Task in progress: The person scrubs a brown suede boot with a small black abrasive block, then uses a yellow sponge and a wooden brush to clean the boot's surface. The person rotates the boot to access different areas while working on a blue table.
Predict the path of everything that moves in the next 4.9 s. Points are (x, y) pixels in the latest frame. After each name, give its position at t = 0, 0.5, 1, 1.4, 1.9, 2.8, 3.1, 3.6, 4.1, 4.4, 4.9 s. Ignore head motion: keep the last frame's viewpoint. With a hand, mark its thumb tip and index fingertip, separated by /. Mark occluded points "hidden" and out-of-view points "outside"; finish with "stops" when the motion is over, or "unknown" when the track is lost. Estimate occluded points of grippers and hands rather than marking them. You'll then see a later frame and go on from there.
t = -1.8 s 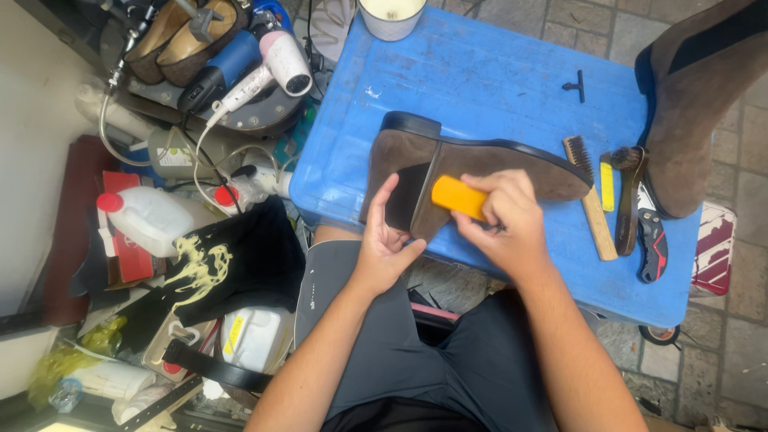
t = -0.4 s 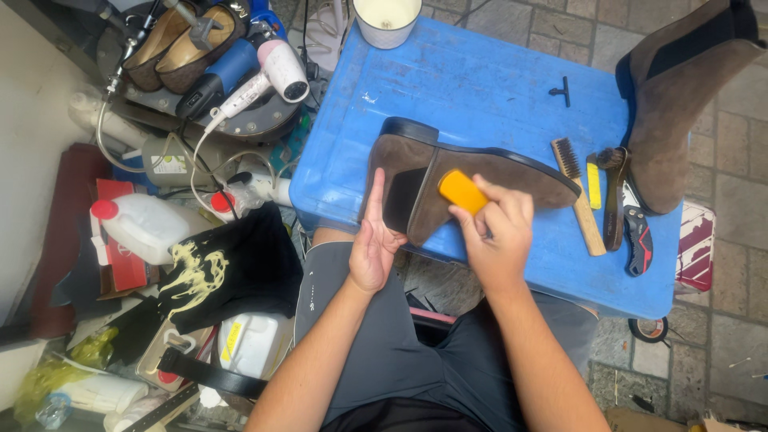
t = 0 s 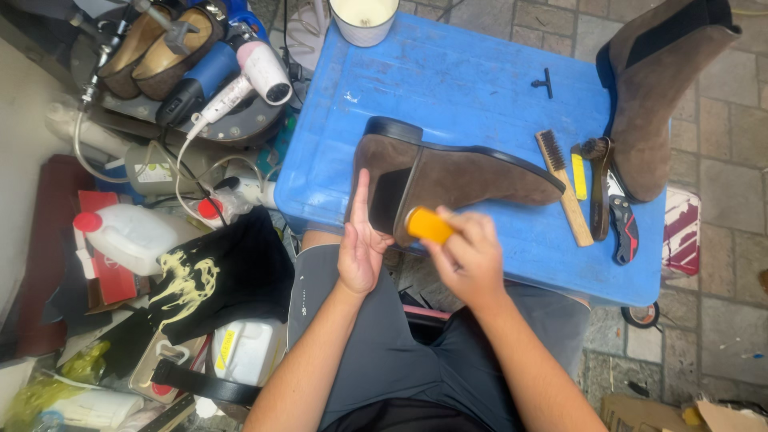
brown suede boot: (442, 180) (438, 182) (437, 180) (440, 182) (441, 165) (452, 173) (451, 174) (457, 180) (453, 184) (452, 164) (446, 154)
orange-backed crepe brush: (432, 227) (420, 228) (429, 214) (428, 239) (471, 189) (496, 195) (452, 239) (447, 242) (498, 182) (552, 227) (542, 233)
left hand: (343, 224)/(362, 174) (337, 224)/(360, 177) (339, 225)/(358, 174) (342, 227)/(353, 173) (333, 222)/(353, 168) (432, 279)/(393, 180) (435, 246)/(384, 181) (411, 275)/(378, 180) (411, 279)/(379, 185) (421, 261)/(379, 168) (448, 271)/(398, 175)
right hand: (425, 241)/(454, 254) (416, 243)/(441, 246) (424, 234)/(446, 238) (423, 252)/(448, 257) (458, 215)/(480, 234) (482, 211)/(512, 233) (450, 258)/(488, 263) (445, 260)/(490, 266) (488, 201)/(516, 226) (561, 230)/(566, 254) (583, 192)/(599, 202)

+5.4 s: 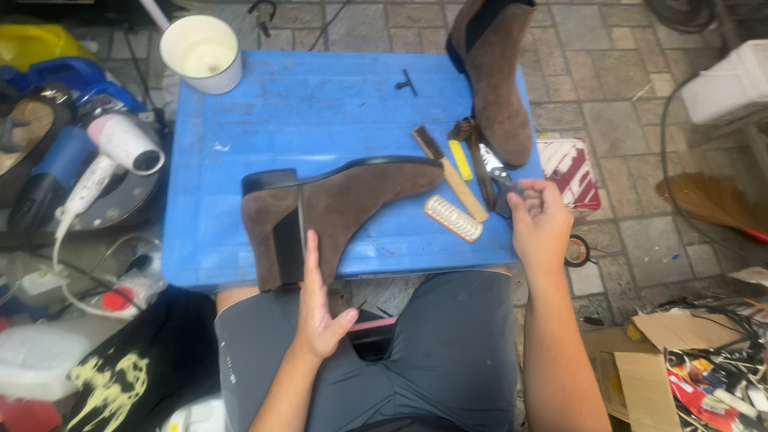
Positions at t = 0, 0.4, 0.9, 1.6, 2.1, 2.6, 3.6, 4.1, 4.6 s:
brown suede boot: (329, 204) (331, 216) (330, 216) (318, 207) (320, 213) (325, 213) (340, 215) (335, 225) (348, 238)
wooden-handled brush: (451, 174) (451, 174) (451, 174) (464, 156) (353, 269) (357, 245) (351, 250) (425, 241) (410, 253)
small black abrasive piece: (505, 203) (532, 198) hidden hidden hidden hidden hidden hidden hidden
left hand: (357, 309)/(309, 234) (359, 316)/(314, 245) (345, 303)/(281, 252) (327, 311)/(283, 233) (300, 318)/(271, 235) (292, 316)/(271, 236) (322, 319)/(288, 255) (266, 251)/(264, 235) (306, 213)/(297, 191)
right hand: (514, 194)/(524, 183) (538, 196)/(550, 193) (527, 200)/(533, 179) (470, 170)/(475, 155) (359, 291)/(363, 262) (369, 260)/(375, 231) (358, 264)/(365, 233) (425, 259)/(434, 233) (415, 272)/(422, 244)

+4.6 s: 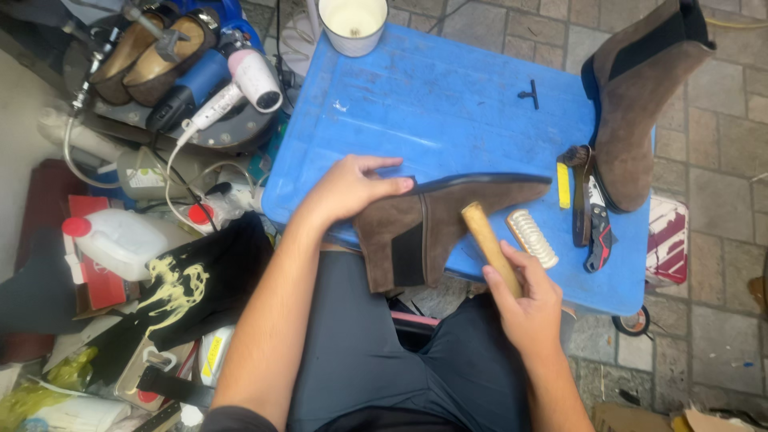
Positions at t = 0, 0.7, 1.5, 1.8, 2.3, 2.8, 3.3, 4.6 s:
brown suede boot: (439, 216) (427, 218) (427, 220) (426, 217) (431, 217) (427, 216) (429, 221) (420, 208)
wooden-handled brush: (492, 250) (456, 241) (457, 232) (470, 223) (451, 245) (456, 251) (480, 226) (442, 226)
left hand: (408, 181)/(399, 159) (395, 219)/(386, 191) (398, 224)/(389, 193) (398, 225)/(389, 192) (405, 244)/(392, 195) (372, 196)/(384, 197) (376, 197)/(389, 201) (364, 178)/(365, 179)
right hand: (489, 270)/(504, 245) (461, 258)/(473, 236) (462, 250)/(472, 227) (471, 244)/(484, 223) (455, 264)/(463, 240) (462, 272)/(462, 253) (478, 248)/(489, 228) (447, 244)/(457, 215)

